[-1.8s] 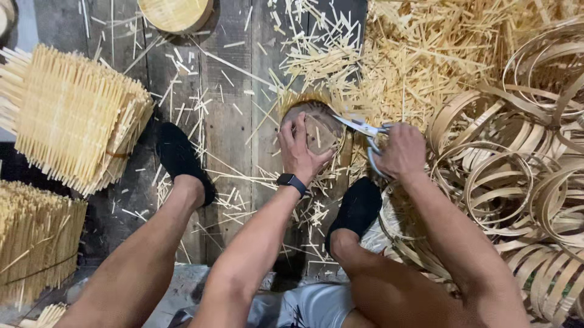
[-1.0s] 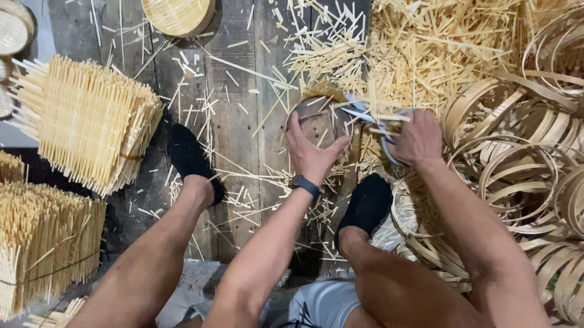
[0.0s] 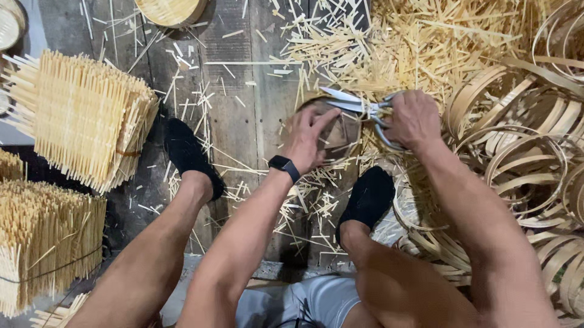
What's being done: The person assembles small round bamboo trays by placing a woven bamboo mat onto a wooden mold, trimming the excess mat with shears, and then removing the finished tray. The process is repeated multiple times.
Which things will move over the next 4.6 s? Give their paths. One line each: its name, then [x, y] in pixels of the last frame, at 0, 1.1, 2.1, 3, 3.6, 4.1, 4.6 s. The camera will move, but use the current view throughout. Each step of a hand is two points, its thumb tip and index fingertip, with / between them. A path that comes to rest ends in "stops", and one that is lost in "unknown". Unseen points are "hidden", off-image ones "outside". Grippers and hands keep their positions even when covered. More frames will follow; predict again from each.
metal shears: [370, 108] [376, 113] [381, 106] [403, 80] stops
round wooden mold: [330, 129] [312, 123] [318, 128] [337, 144] [332, 137] [329, 135] [336, 149]
round woven bamboo tray: [328, 130] [310, 121] [313, 126] [335, 142] [330, 136] [323, 135] [314, 142]
left hand: [325, 153]/[337, 111] [332, 143]/[293, 109] [317, 153]/[324, 110] [319, 120]/[313, 115] [304, 151]/[303, 149] [303, 144]/[303, 138] [300, 133]/[300, 124]
right hand: [382, 121]/[404, 113] [389, 127]/[410, 116] [391, 130]/[413, 111] [365, 131]/[373, 128] [363, 146]/[365, 147] [363, 146]/[372, 132] [338, 164]/[353, 124]

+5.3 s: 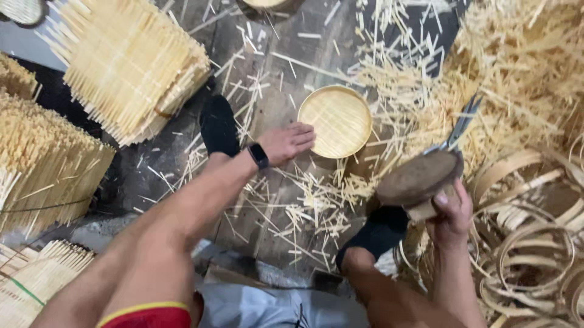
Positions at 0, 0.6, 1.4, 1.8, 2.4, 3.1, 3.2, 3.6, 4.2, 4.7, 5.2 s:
round wooden mold: [421, 180] [424, 174] [338, 148] [338, 148] [338, 148] [338, 148] [338, 148] hidden hidden hidden hidden
round woven bamboo tray: [335, 121] outside outside stops
woven bamboo mat: [123, 66] [123, 66] [123, 66] [123, 57] [148, 58] [162, 66] [114, 32] [354, 138] [358, 138] stops
left hand: [300, 137]/[315, 130] [273, 9]/[275, 8] [223, 80]/[218, 57] [137, 74]/[140, 80] [201, 121]/[165, 69] [146, 92]/[149, 61] [105, 63]/[92, 30] [312, 180]/[332, 169] [316, 132]/[315, 125] [295, 113]/[282, 95] [415, 130]/[426, 119]
right hand: [445, 198]/[446, 169] [450, 196]/[454, 178] [384, 171]/[380, 166] [388, 183]/[380, 183] [388, 182]/[380, 183] [388, 180]/[380, 181] [388, 178]/[381, 179] [396, 155]/[393, 151] [392, 161]/[399, 152] outside outside

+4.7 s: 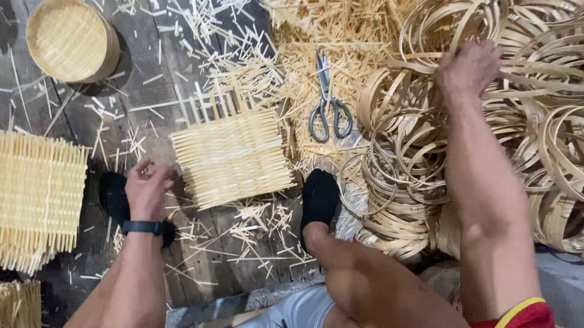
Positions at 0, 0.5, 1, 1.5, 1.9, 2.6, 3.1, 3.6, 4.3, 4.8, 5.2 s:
thin bamboo ring: hidden [290, 124] [250, 212] [250, 208] [217, 174] [227, 159] [231, 156] [233, 157] [240, 148] [233, 162] hidden
left hand: [167, 166]/[149, 159] [189, 129]/[207, 115] [180, 156]/[235, 169] [173, 139]/[217, 172] [145, 141]/[161, 150] [192, 160]/[189, 159] [201, 163]/[194, 159] [201, 166]/[195, 163] [215, 128]/[216, 120] [216, 121]/[219, 125] [223, 139]/[213, 126]
right hand: [448, 59]/[461, 53] [375, 142]/[365, 150] [226, 171]/[228, 157] [205, 168]/[210, 160] [246, 115]/[238, 136] [258, 145]/[259, 136] [261, 144]/[262, 136] [261, 145]/[265, 139] [222, 189]/[212, 160] [220, 121]/[232, 122] [263, 84]/[260, 93]

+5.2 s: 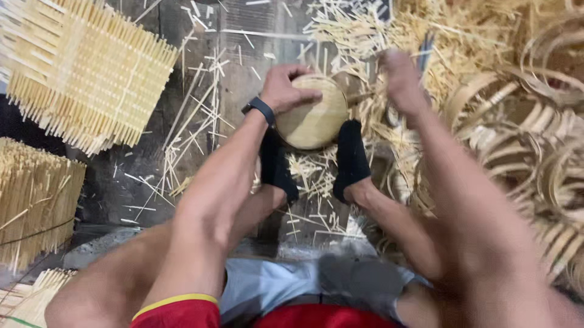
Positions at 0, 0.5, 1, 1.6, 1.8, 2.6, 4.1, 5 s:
metal shears: [424, 56] [422, 92] [415, 124] [382, 134] [371, 125] [364, 112] [362, 107] [366, 112]
round wooden mold: hidden [317, 109] [322, 100] [323, 110] [325, 111] [332, 117] [322, 117] [316, 113]
woven bamboo mat: [312, 113] [346, 126] [348, 90] [342, 108] [344, 105] [355, 105] [347, 101] [344, 96]
left hand: [320, 93]/[314, 75] [307, 136]/[308, 121] [336, 130]/[332, 83] [321, 136]/[320, 92] [322, 135]/[319, 90] [317, 143]/[333, 103] [326, 143]/[325, 103] [320, 149]/[317, 98]
right hand: [392, 50]/[377, 59] [400, 124]/[425, 115] [389, 135]/[394, 138] [365, 143]/[375, 154] [368, 140]/[390, 130] [375, 127]/[391, 122] [371, 126]/[387, 112] [379, 128]/[390, 122]

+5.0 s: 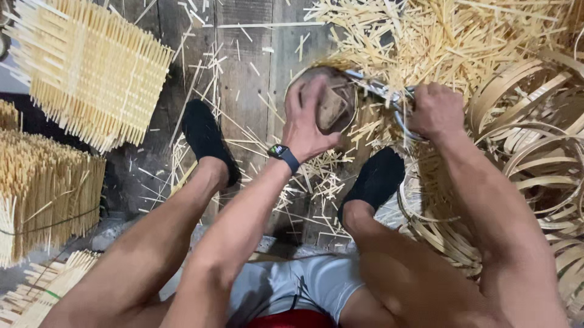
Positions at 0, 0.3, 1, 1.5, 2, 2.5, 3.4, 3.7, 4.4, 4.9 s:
metal shears: [388, 94] [380, 91] [386, 96] [446, 88] [443, 77] stops
round wooden mold: [326, 100] [332, 105] [335, 114] [333, 113] [353, 123] [351, 114] [347, 105] [367, 126] [403, 117] [410, 128]
woven bamboo mat: [324, 100] [331, 105] [338, 114] [340, 111] [364, 118] [358, 115] [351, 106] [364, 109] [289, 108] outside
left hand: [331, 139]/[325, 84] [338, 132]/[331, 80] [323, 137]/[358, 102] [315, 84]/[308, 77] [350, 90]/[347, 86] [319, 119]/[317, 118] [322, 123]/[321, 117] [348, 119]/[343, 104] [331, 132]/[316, 102] outside
right hand: [406, 110]/[421, 101] [395, 110]/[416, 100] [398, 112]/[423, 101] [408, 107]/[445, 107] [377, 119]/[382, 122] [390, 125]/[405, 125] [373, 126]/[374, 127] [350, 141]/[380, 111] [423, 132]/[408, 111] [427, 143]/[420, 117]

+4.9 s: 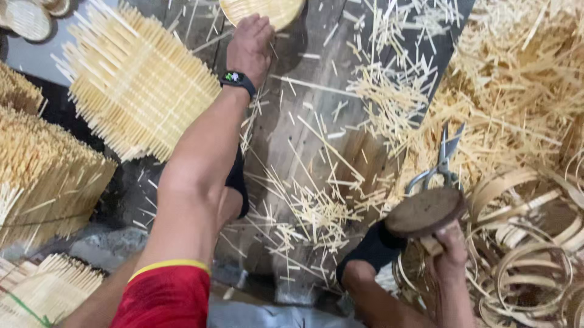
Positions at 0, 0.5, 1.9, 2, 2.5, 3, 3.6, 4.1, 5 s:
woven bamboo mat: [262, 9] outside [277, 19] [277, 19] [277, 19] [277, 19] [277, 19] [277, 19] hidden
woven bamboo mat: [141, 84] [141, 84] [322, 151] [345, 177] [349, 168] [342, 168] stops
thin bamboo ring: hidden hidden hidden hidden hidden hidden outside outside [397, 322]
left hand: [264, 44]/[271, 29] [264, 34]/[270, 22] [316, 205]/[325, 195] [333, 233]/[350, 217] [307, 165]/[304, 155] [301, 165]/[288, 147] [284, 135]/[254, 112] [456, 300]/[465, 295] [371, 228]/[396, 250]
right hand: [441, 233]/[435, 206] [440, 224]/[437, 201] [411, 190]/[386, 183] [374, 194]/[380, 185] [378, 192]/[383, 180] outside outside outside [393, 283]/[418, 261]

